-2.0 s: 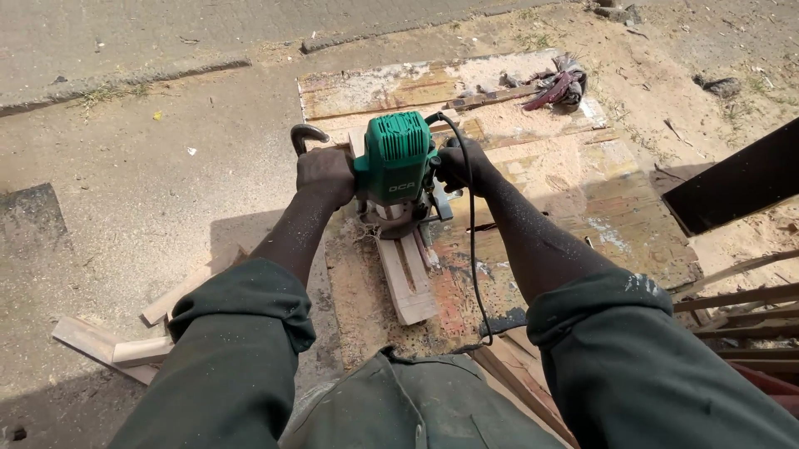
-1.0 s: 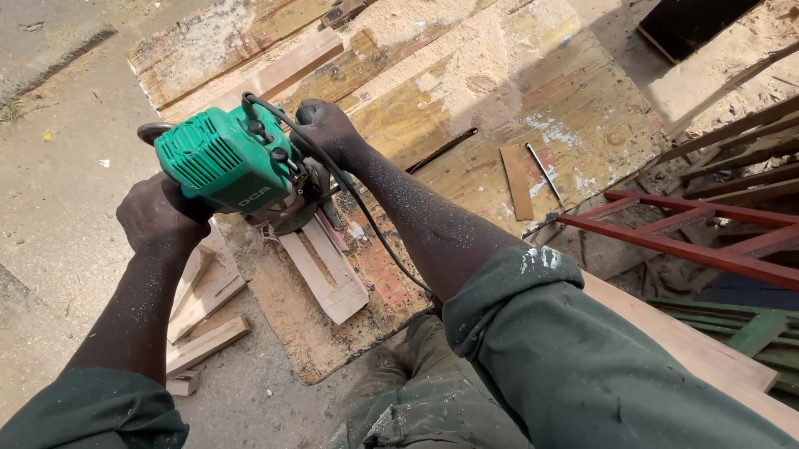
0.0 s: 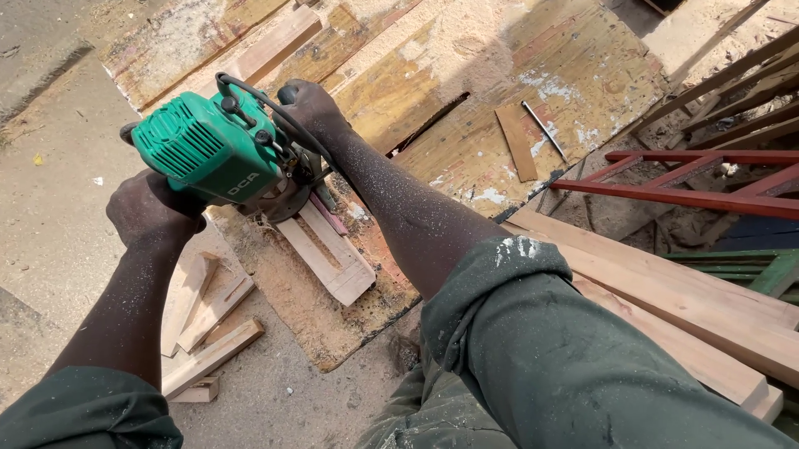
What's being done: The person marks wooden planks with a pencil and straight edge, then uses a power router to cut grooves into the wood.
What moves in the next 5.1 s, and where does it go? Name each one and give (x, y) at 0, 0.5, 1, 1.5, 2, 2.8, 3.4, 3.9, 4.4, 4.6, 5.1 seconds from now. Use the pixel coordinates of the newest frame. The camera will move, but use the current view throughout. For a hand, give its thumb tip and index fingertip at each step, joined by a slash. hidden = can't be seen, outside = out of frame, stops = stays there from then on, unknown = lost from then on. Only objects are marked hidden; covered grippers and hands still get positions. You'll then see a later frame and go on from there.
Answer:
left hand: (197, 214)/(183, 202) (203, 207)/(188, 195) (204, 196)/(185, 191) (203, 196)/(183, 194) (203, 185)/(179, 190) (197, 193)/(180, 200) (173, 185)/(172, 192) (170, 186)/(170, 190) (168, 185)/(171, 187) stops
right hand: (271, 111)/(288, 91) (277, 112)/(292, 99) (282, 113)/(299, 101) (280, 109)/(294, 104) (279, 107)/(292, 99) (276, 114)/(289, 96) (232, 227)/(248, 221) (227, 222)/(251, 225) (240, 228)/(230, 215) (239, 225)/(226, 216) (246, 219)/(256, 220)

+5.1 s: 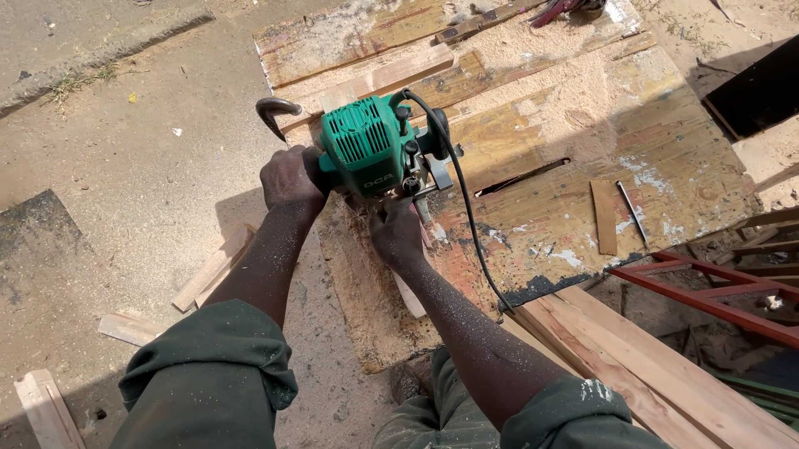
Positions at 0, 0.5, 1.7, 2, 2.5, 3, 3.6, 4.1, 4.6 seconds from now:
green power router: (370, 152) (374, 150) (373, 154) (372, 151) (377, 150) (386, 157) (356, 155) (343, 161) (350, 163)
left hand: (319, 162)/(319, 163) (324, 159)/(321, 164) (334, 143)/(323, 156) (335, 147)/(323, 154) (332, 144)/(323, 154) (323, 155)/(317, 164) (327, 165)/(322, 173) (329, 159)/(327, 159) (345, 157)/(335, 162)
right hand: (367, 212)/(371, 216) (363, 259)/(357, 255) (396, 127)/(388, 132) (394, 117)/(377, 128) (398, 125)/(390, 123) (390, 134)/(383, 133) (293, 91)/(311, 99) (276, 114)/(286, 115) (275, 114)/(277, 117)

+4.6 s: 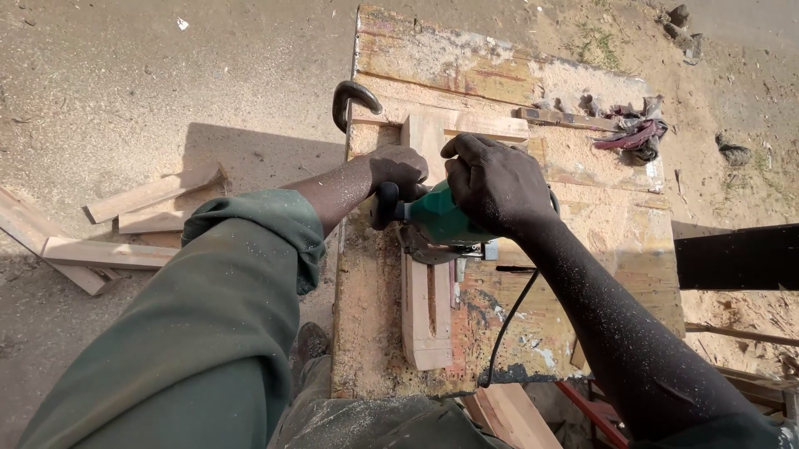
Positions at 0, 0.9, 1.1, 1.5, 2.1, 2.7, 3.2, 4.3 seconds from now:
green power router: (452, 215) (443, 208) (445, 208) (450, 221) (476, 238) (487, 239) (488, 239) (486, 230)
left hand: (425, 192)/(407, 187) (417, 189)/(405, 187) (421, 188)/(393, 187) (411, 147)/(407, 179) (418, 217)/(393, 202) (429, 219)/(404, 205) (432, 223)/(407, 208) (426, 209)/(408, 197)
right hand: (453, 161)/(444, 158) (446, 153)/(439, 151) (449, 152)/(442, 149) (455, 158)/(443, 156) (462, 206)/(450, 204) (480, 207)/(467, 205) (481, 206)/(468, 200) (474, 186)/(470, 182)

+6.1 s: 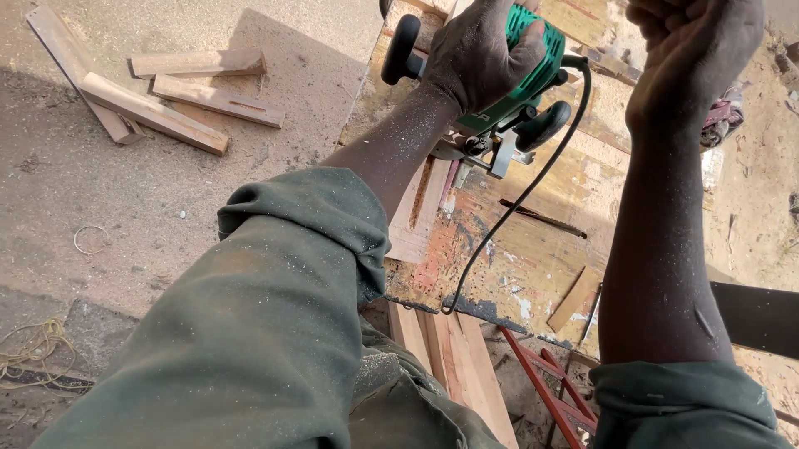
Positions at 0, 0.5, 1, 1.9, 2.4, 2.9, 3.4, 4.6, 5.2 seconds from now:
green power router: (499, 87) (504, 93) (503, 78) (494, 79) (516, 77) (496, 91) (488, 96) (485, 91) (478, 88)

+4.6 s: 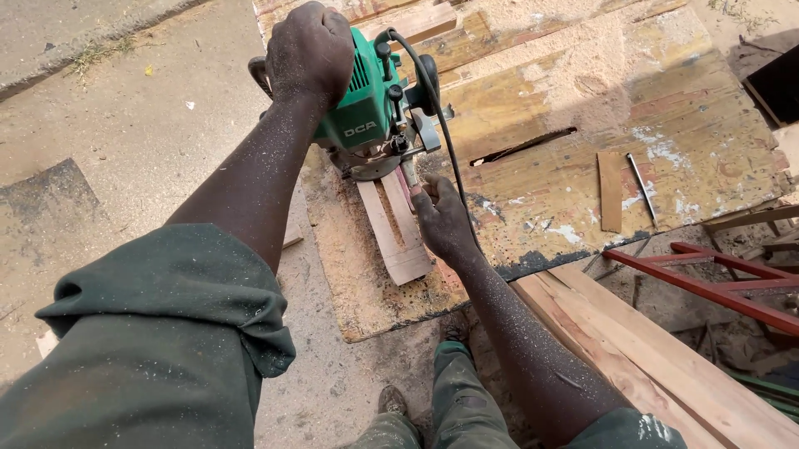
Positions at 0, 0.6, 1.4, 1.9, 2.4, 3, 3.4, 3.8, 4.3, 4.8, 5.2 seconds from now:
green power router: (357, 110) (362, 108) (355, 97) (338, 105) (317, 103) (315, 117) (317, 118) (319, 117) (315, 116) (254, 108) (237, 98)
left hand: (330, 12)/(329, 45) (331, 16)/(337, 38) (326, 11)/(326, 31) (294, 46)/(266, 33) (320, 168)/(324, 161) (321, 175)/(338, 172) (341, 176)/(323, 170) (344, 178)/(332, 172) (341, 180)/(328, 158) (307, 193)/(312, 198) (292, 109)/(297, 105)
right hand: (417, 188)/(427, 175) (464, 78)/(460, 84) (377, 149)/(389, 173) outside (176, 8)/(237, 29) (163, 21)/(228, 26) (169, 28)/(234, 37) (176, 32)/(235, 34) (179, 32)/(232, 27) (163, 21)/(223, 21) (169, 4)/(214, 16)

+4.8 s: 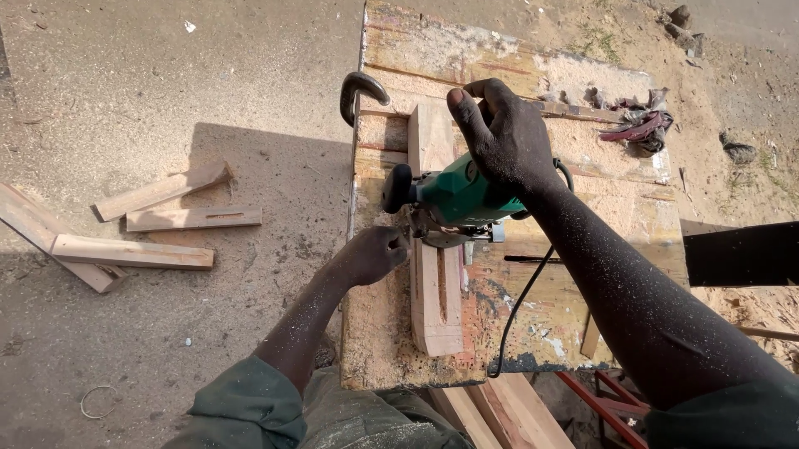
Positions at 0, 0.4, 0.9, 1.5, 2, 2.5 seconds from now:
green power router: (466, 195) (454, 179) (458, 185) stops
left hand: (404, 247)/(402, 251) (415, 159)/(417, 155) (430, 170)/(436, 177) (433, 177)/(426, 167) (431, 174)/(429, 166) (431, 174)/(427, 176)
right hand: (454, 97)/(464, 99) (455, 78)/(460, 90) (452, 81)/(465, 87) (450, 86)/(464, 87) (452, 88)/(466, 88) (451, 103)/(465, 93)

